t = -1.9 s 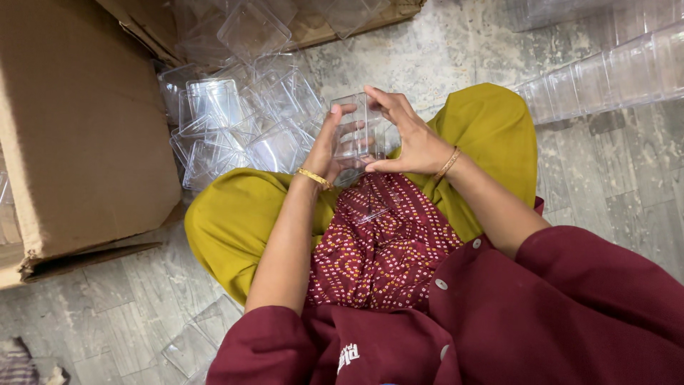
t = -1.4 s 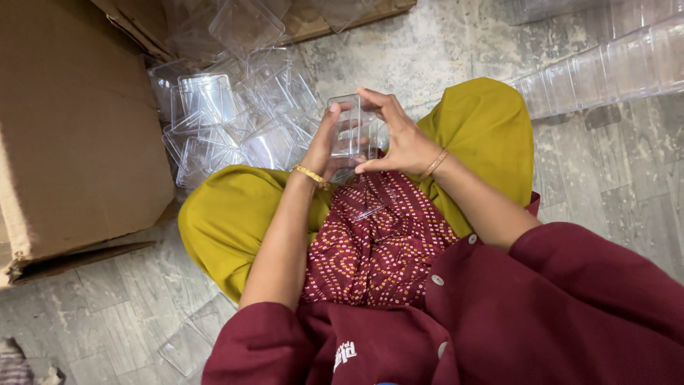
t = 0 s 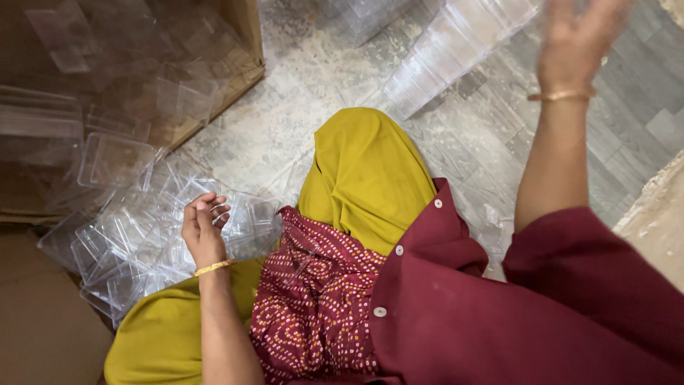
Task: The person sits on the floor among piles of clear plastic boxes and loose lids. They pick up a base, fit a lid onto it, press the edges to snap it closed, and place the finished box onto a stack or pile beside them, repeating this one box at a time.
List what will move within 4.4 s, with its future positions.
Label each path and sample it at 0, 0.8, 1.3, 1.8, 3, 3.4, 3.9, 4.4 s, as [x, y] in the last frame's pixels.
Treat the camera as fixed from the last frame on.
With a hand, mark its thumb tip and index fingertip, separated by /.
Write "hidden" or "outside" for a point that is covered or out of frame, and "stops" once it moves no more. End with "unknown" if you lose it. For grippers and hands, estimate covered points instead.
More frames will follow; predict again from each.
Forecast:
row of clear plastic boxes: [454, 45] hidden hidden hidden [420, 21] stops
clear plastic box base: hidden hidden hidden hidden [130, 144] [200, 218] [200, 233] [194, 236]
clear plastic lid: hidden hidden hidden hidden [275, 180] [228, 165] [221, 224] [203, 231]
left hand: [201, 202]/[211, 196] [206, 190]/[216, 186] [208, 182]/[219, 179] [215, 181]/[220, 175] [170, 137]/[143, 134] [206, 203]/[205, 201] [198, 209]/[223, 195] [203, 204]/[232, 183]

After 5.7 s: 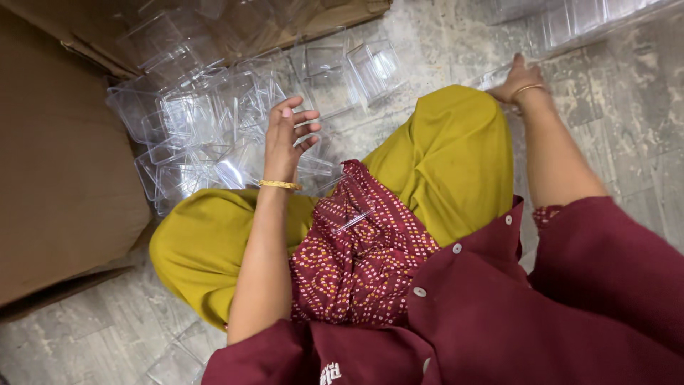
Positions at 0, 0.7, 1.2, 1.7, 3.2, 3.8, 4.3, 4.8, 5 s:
clear plastic box base: [494, 79] [500, 91] [500, 91] [500, 91] [500, 91] [500, 91] [500, 91] [500, 91] [509, 79]
clear plastic lid: [496, 77] [501, 88] [501, 88] [501, 88] [501, 88] [501, 88] [501, 88] [501, 88] [510, 76]
clear plastic box base: [376, 71] [321, 136] [257, 116] [267, 129] [324, 145] [458, 60] [509, 75] [519, 72] [527, 70]
clear plastic lid: [328, 78] [328, 78] [325, 98] [377, 93] [337, 141] [463, 61] [512, 72] [522, 69] [529, 67]
left hand: [283, 110]/[296, 102] [293, 110]/[291, 94] [235, 125]/[224, 94] [233, 121]/[260, 103] [299, 127]/[324, 119] [283, 116]/[293, 105] stops
right hand: [480, 92]/[522, 44] [341, 146]/[332, 131] [335, 106]/[327, 91] [373, 114]/[363, 87] [339, 192]/[326, 108] [439, 99]/[483, 36] [493, 93]/[539, 45] [525, 74]/[560, 65] [531, 75]/[516, 93]

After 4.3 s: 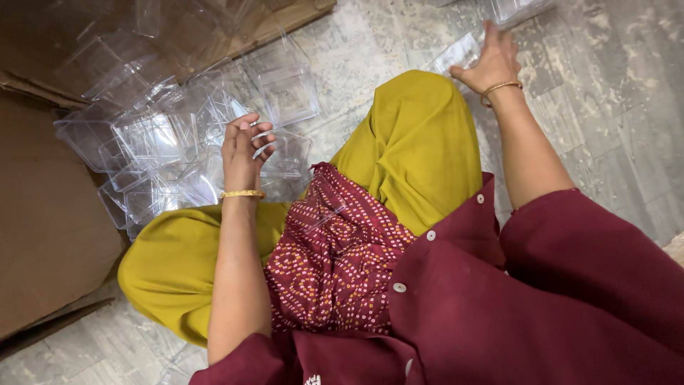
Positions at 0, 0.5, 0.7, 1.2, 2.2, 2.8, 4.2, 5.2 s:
clear plastic box base: [447, 64] [447, 64] [457, 58] outside hidden hidden hidden hidden
clear plastic lid: [447, 61] [447, 61] [457, 55] outside hidden hidden hidden hidden
clear plastic box base: [466, 53] [476, 49] [482, 47] outside hidden hidden hidden hidden
clear plastic lid: [468, 50] [478, 46] [484, 43] outside hidden hidden hidden hidden
clear plastic box base: hidden hidden hidden hidden [239, 124] [233, 133] [279, 151] [447, 17]
clear plastic lid: hidden hidden hidden hidden [279, 149] [322, 141] [295, 148] [451, 15]
left hand: [244, 123]/[253, 118] [241, 121]/[250, 115] [243, 120]/[251, 114] [244, 117]/[256, 112] [254, 125]/[212, 98] [198, 130]/[216, 109] [254, 130]/[280, 124] [229, 122]/[235, 117]
right hand: [453, 74]/[490, 20] [481, 51]/[514, 37] [486, 51]/[477, 71] outside [288, 136]/[281, 133] [341, 115]/[334, 109] [307, 187]/[280, 111] [425, 53]/outside

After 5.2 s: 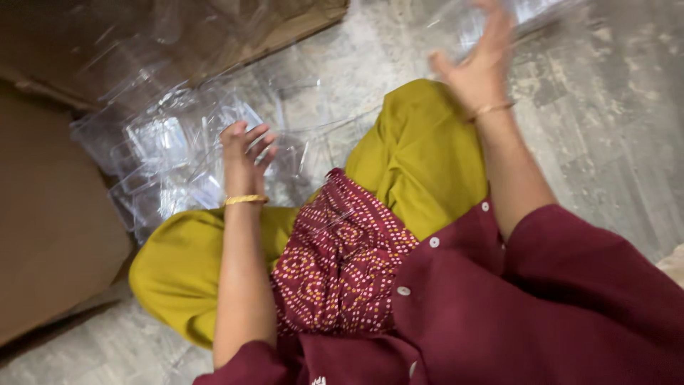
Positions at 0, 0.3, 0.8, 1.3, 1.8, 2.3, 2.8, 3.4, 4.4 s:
clear plastic box base: [457, 30] [501, 12] hidden hidden hidden hidden hidden hidden hidden
clear plastic lid: [462, 28] [504, 8] hidden hidden hidden hidden hidden hidden hidden
clear plastic box base: hidden hidden hidden [302, 122] [289, 149] [297, 154] [303, 155] [305, 157] [312, 171]
clear plastic lid: hidden hidden hidden hidden [345, 136] [323, 148] [319, 151] [320, 153] [321, 170]
left hand: [243, 127]/[248, 122] [256, 130]/[262, 126] [256, 121]/[264, 118] [269, 120]/[271, 107] [252, 128]/[276, 118] [277, 133]/[303, 127] [281, 132]/[304, 128] [283, 133]/[311, 133] [317, 158]/[322, 150]
right hand: [435, 64]/[472, 8] [483, 22]/outside [381, 56]/[387, 32] [326, 112]/[320, 104] [347, 110]/[342, 106] [321, 184]/[318, 126] [322, 195]/[304, 117] [324, 199]/[304, 120] [328, 172]/[311, 134]

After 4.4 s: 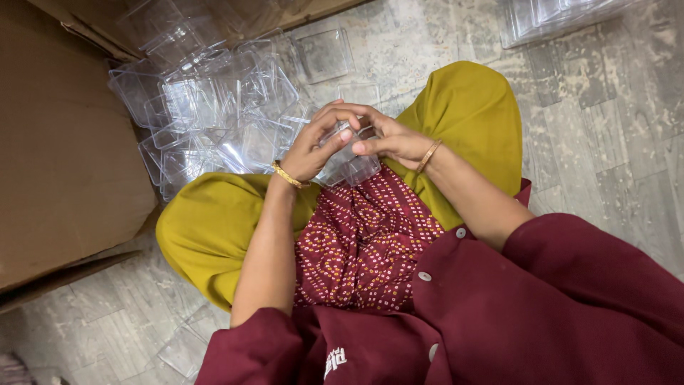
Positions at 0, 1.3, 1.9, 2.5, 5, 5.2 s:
clear plastic box base: [324, 56] [324, 56] [324, 56] [324, 97] hidden hidden
clear plastic lid: [341, 173] [341, 173] [353, 170] [366, 166] hidden hidden
clear plastic box base: hidden hidden hidden hidden [206, 97] [227, 98]
left hand: [353, 135]/[357, 126] [319, 100]/[317, 85] [306, 95]/[304, 78] [293, 96]/[303, 68] [221, 88]/[204, 63] [198, 87]/[200, 67]
right hand: [360, 150]/[345, 110] outside [360, 117]/[340, 58] [359, 158]/[333, 131] outside [328, 108]/[330, 78]

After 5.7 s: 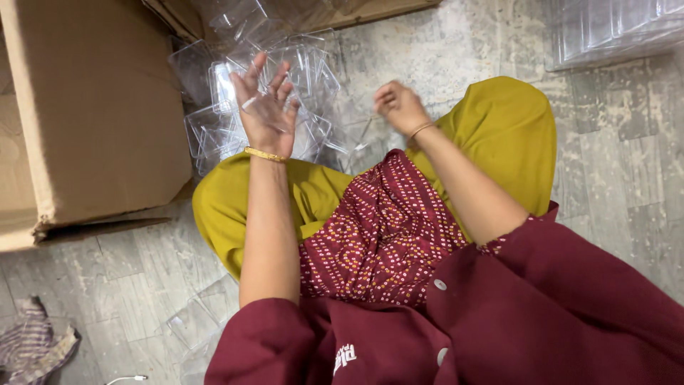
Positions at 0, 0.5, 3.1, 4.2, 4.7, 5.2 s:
clear plastic box base: [267, 107] [346, 121] hidden hidden hidden hidden
clear plastic lid: [374, 126] [390, 138] hidden hidden hidden hidden
clear plastic box base: hidden hidden hidden [365, 95] [361, 95] [384, 153]
clear plastic box base: hidden hidden hidden [380, 91] [420, 81] [389, 60]
left hand: [232, 74]/[262, 54] [314, 93]/[343, 79] [312, 68]/[335, 61] [357, 111]/[349, 86] [343, 92]/[335, 64] [351, 121]/[366, 102]
right hand: [376, 106]/[374, 97] [365, 105]/[370, 79] outside [388, 107]/[387, 62] [406, 107]/[430, 49] [392, 153]/[392, 89]

